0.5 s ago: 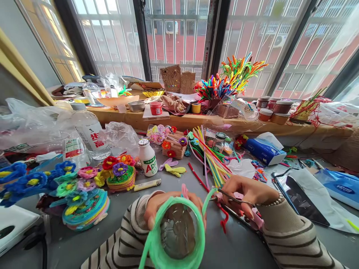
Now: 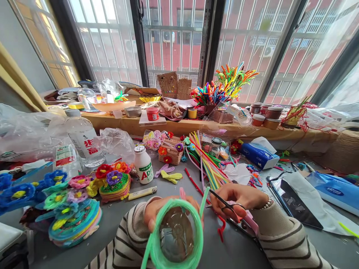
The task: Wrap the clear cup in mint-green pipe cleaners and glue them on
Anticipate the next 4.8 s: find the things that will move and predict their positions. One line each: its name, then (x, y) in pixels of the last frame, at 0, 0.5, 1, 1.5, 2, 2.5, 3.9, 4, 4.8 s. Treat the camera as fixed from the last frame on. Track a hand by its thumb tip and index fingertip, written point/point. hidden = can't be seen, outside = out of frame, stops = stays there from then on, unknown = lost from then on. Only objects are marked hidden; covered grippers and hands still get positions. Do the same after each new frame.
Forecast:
clear cup wrapped in mint-green pipe cleaners: hidden (172, 239) (171, 234) (194, 231) (198, 224) (200, 223) (174, 174) (172, 173) (180, 180)
small metal scissors: (229, 207) (228, 208) (226, 201) (230, 183) (222, 186) (215, 185) hidden hidden (194, 189)
right hand: (244, 216)/(240, 218) (256, 221)/(244, 219) (259, 213)/(233, 218) (231, 199)/(241, 186) (230, 194)/(237, 191) (224, 195)/(227, 189) (198, 200)/(198, 195) (192, 198)/(197, 200) (202, 178)/(207, 184)

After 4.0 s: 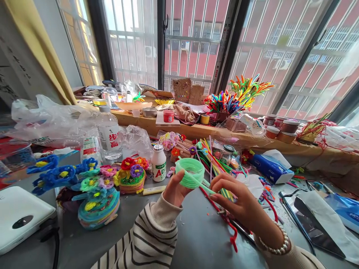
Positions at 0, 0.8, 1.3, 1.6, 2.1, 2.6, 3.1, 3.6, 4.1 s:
clear cup wrapped in mint-green pipe cleaners: (190, 173) (198, 181) (202, 187) (203, 189) (208, 199) (206, 199) (184, 172) (184, 177) (182, 177)
left hand: (184, 170)/(194, 167) (190, 177)/(200, 171) (190, 180)/(209, 180) (190, 178)/(212, 182) (194, 195)/(218, 190) (192, 197)/(213, 186) (191, 181)/(178, 160) (197, 191)/(174, 165) (197, 191)/(173, 166)
right hand: (213, 199)/(215, 202) (222, 182)/(226, 188) (219, 183)/(224, 184) (218, 183)/(214, 185) (225, 204)/(226, 208) (223, 212)/(222, 212) (208, 178)/(203, 172) (187, 187)/(185, 186) (188, 188)/(184, 187)

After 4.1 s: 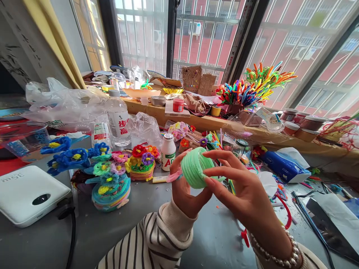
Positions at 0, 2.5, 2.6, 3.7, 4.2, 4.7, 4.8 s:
clear cup wrapped in mint-green pipe cleaners: (198, 168) (202, 172) (204, 171) (212, 176) (225, 192) (218, 192) (216, 186)
left hand: (212, 184)/(188, 156) (214, 192)/(190, 158) (214, 190)/(194, 157) (211, 193)/(206, 161) (220, 209)/(224, 171) (197, 193)/(221, 178) (197, 188)/(221, 177)
right hand: (207, 180)/(201, 179) (205, 187)/(203, 181) (205, 190)/(201, 180) (214, 174)/(217, 174) (233, 157)/(235, 158) (255, 144)/(251, 152) (255, 144)/(248, 154)

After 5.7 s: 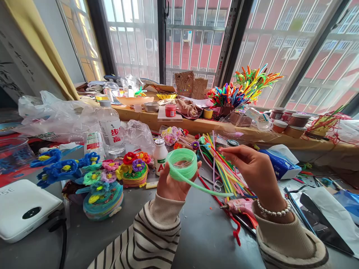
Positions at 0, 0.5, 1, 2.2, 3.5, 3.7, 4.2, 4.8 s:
clear cup wrapped in mint-green pipe cleaners: (182, 164) (182, 164) (181, 163) (184, 165) (192, 172) (193, 172) (197, 176) (200, 181)
left hand: (166, 163)/(186, 157) (167, 160)/(186, 156) (166, 160)/(185, 155) (177, 162)/(186, 158) (184, 163)/(198, 163) (185, 165)/(196, 162) (192, 167)/(204, 169) (194, 169)/(211, 177)
right hand: (224, 155)/(222, 154) (228, 150)/(231, 164) (223, 158)/(212, 148) (203, 172)/(206, 174) (204, 175)/(199, 169) (200, 178)/(198, 169) (203, 180)/(202, 181) (208, 189)/(211, 189)

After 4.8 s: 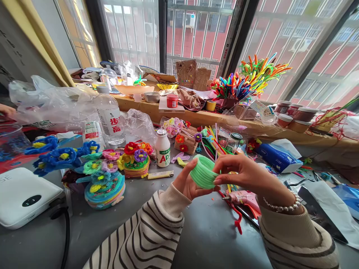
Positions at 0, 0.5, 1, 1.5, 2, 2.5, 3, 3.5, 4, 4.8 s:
clear cup wrapped in mint-green pipe cleaners: (204, 172) (202, 170) (204, 170) (203, 165) (201, 167) (200, 166) (204, 174) (206, 193) (195, 162) (194, 154)
left hand: (197, 159)/(215, 168) (193, 158)/(213, 165) (193, 158)/(215, 166) (200, 160)/(202, 156) (203, 163)/(204, 160) (194, 158)/(206, 158) (189, 163)/(213, 165) (191, 176)/(227, 190) (181, 157)/(199, 153) (202, 172)/(182, 146)
right hand: (213, 180)/(216, 180) (217, 170)/(212, 175) (214, 173)/(213, 175) (211, 169)/(210, 171) (209, 172)/(207, 174) (219, 166)/(221, 165) (226, 172)/(229, 171) (232, 181)/(237, 183) (247, 168)/(246, 165) (209, 155)/(199, 141)

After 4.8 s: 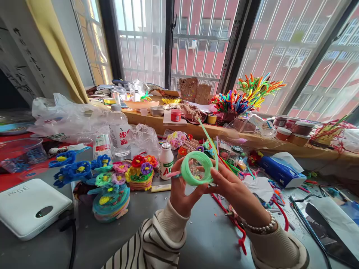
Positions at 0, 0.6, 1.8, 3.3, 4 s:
clear cup wrapped in mint-green pipe cleaners: (197, 168) (206, 169) (213, 175) (217, 186) (215, 177)
left hand: (205, 186)/(186, 160) (196, 170)/(196, 163) (206, 178)/(202, 174) (212, 191)/(203, 189) (206, 178)/(204, 173)
right hand: (211, 170)/(202, 156) (216, 169)/(208, 158) (224, 169)/(213, 159) (226, 173)/(214, 167) (222, 171)/(212, 164)

